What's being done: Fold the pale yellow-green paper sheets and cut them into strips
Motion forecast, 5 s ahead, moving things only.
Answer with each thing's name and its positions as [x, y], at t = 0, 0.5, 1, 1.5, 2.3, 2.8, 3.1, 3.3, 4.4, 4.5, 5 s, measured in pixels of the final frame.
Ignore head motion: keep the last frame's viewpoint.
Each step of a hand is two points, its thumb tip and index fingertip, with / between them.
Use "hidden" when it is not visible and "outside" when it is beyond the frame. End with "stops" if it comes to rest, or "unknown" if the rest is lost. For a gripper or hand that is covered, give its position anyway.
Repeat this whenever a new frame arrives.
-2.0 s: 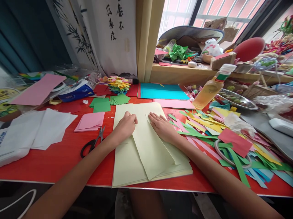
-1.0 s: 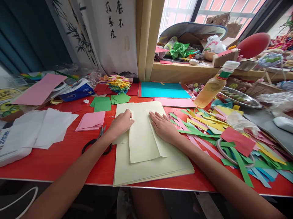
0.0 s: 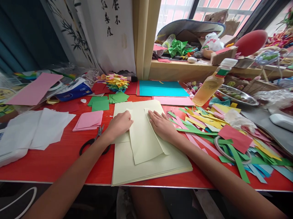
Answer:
creased pale yellow-green paper sheet: [146, 136] [147, 136] [146, 136] [147, 136] [147, 136] [144, 134] [145, 135] [145, 135] [146, 135] [145, 135] [144, 129]
left hand: [132, 121]/[129, 122] [131, 121]/[129, 122] [132, 121]/[130, 122] [132, 121]/[130, 123] [132, 121]/[130, 123] [132, 117]/[130, 116] [133, 121]/[131, 120] stops

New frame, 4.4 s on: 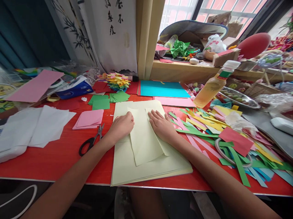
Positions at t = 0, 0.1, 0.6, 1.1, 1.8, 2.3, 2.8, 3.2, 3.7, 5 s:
creased pale yellow-green paper sheet: [146, 136] [145, 135] [145, 129] [145, 128] [146, 130] [147, 130] [145, 124] [145, 124] [146, 125] [145, 120]
left hand: [133, 121]/[131, 122] [132, 119]/[131, 121] [134, 121]/[132, 120] [135, 122]/[133, 122] [135, 124]/[134, 124] [136, 125]/[134, 125] [135, 117]/[133, 117] [138, 125]/[135, 124] [139, 127]/[135, 126] [135, 117]/[135, 118]

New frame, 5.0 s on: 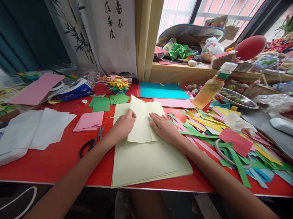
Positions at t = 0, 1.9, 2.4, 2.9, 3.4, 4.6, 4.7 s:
left hand: [135, 119]/[135, 120] [134, 129]/[134, 131] [134, 129]/[134, 132] [132, 127]/[134, 129] [133, 127]/[132, 129] [134, 133]/[133, 133] [134, 132]/[133, 133]

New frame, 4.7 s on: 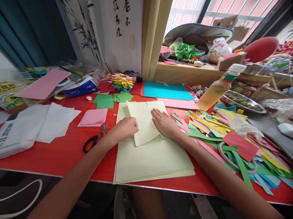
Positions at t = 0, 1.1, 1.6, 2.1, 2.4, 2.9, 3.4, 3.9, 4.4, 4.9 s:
creased pale yellow-green paper sheet: [146, 122] [187, 107] [156, 156] [152, 144] [149, 141] [160, 166] [159, 166] [161, 162] [160, 149] [161, 150]
left hand: [136, 131]/[136, 131] [116, 93]/[119, 92] [155, 117]/[156, 115] [145, 120]/[146, 108] [143, 118]/[143, 109] [162, 125]/[162, 127] [159, 124]/[161, 127] [157, 123]/[158, 127] [146, 118]/[145, 119] [140, 120]/[140, 121]
right hand: [153, 118]/[152, 111] [210, 96]/[218, 102] [196, 109]/[190, 124] [173, 115]/[164, 112] [169, 121]/[166, 123] [165, 128]/[169, 132] [164, 125]/[163, 131] [162, 125]/[159, 129] [156, 122]/[151, 115] [156, 120]/[151, 113]

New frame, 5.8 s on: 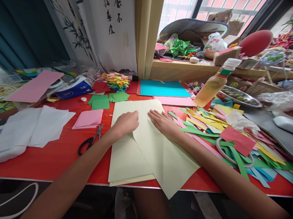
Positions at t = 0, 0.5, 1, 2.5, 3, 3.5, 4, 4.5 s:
creased pale yellow-green paper sheet: [161, 151] [163, 150] [158, 148] [157, 141] [157, 140] [157, 140] [147, 145] [145, 138]
left hand: [135, 121]/[136, 123] [134, 122]/[136, 124] [135, 118]/[135, 119] [132, 124]/[133, 121] [131, 125]/[132, 123] [130, 127]/[131, 125] [126, 119]/[130, 115] [130, 96]/[129, 97]

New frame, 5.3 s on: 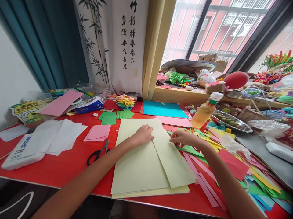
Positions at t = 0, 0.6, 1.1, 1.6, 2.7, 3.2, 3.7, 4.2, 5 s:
creased pale yellow-green paper sheet: [170, 157] [158, 163] [171, 149] [153, 149] [142, 152] [141, 158] [152, 156] [156, 154] [158, 160]
pale yellow-green paper half-sheet: [130, 129] [130, 129] [136, 139] [134, 138] [123, 101] [142, 132] [136, 146] [140, 150] [144, 158]
left hand: [154, 138]/[154, 133] [155, 133]/[155, 130] [139, 124]/[140, 124] [127, 128]/[123, 122] [113, 103]/[114, 106] [137, 128]/[132, 131] [136, 131]/[131, 132] [137, 134]/[132, 136] [137, 136]/[134, 133]
right hand: [169, 141]/[173, 142] [170, 138]/[171, 141] [172, 128]/[167, 121] [150, 124]/[152, 112] [164, 125]/[160, 125] [162, 125]/[159, 125] [162, 126]/[159, 126] [160, 127]/[159, 124] [151, 135]/[150, 126]

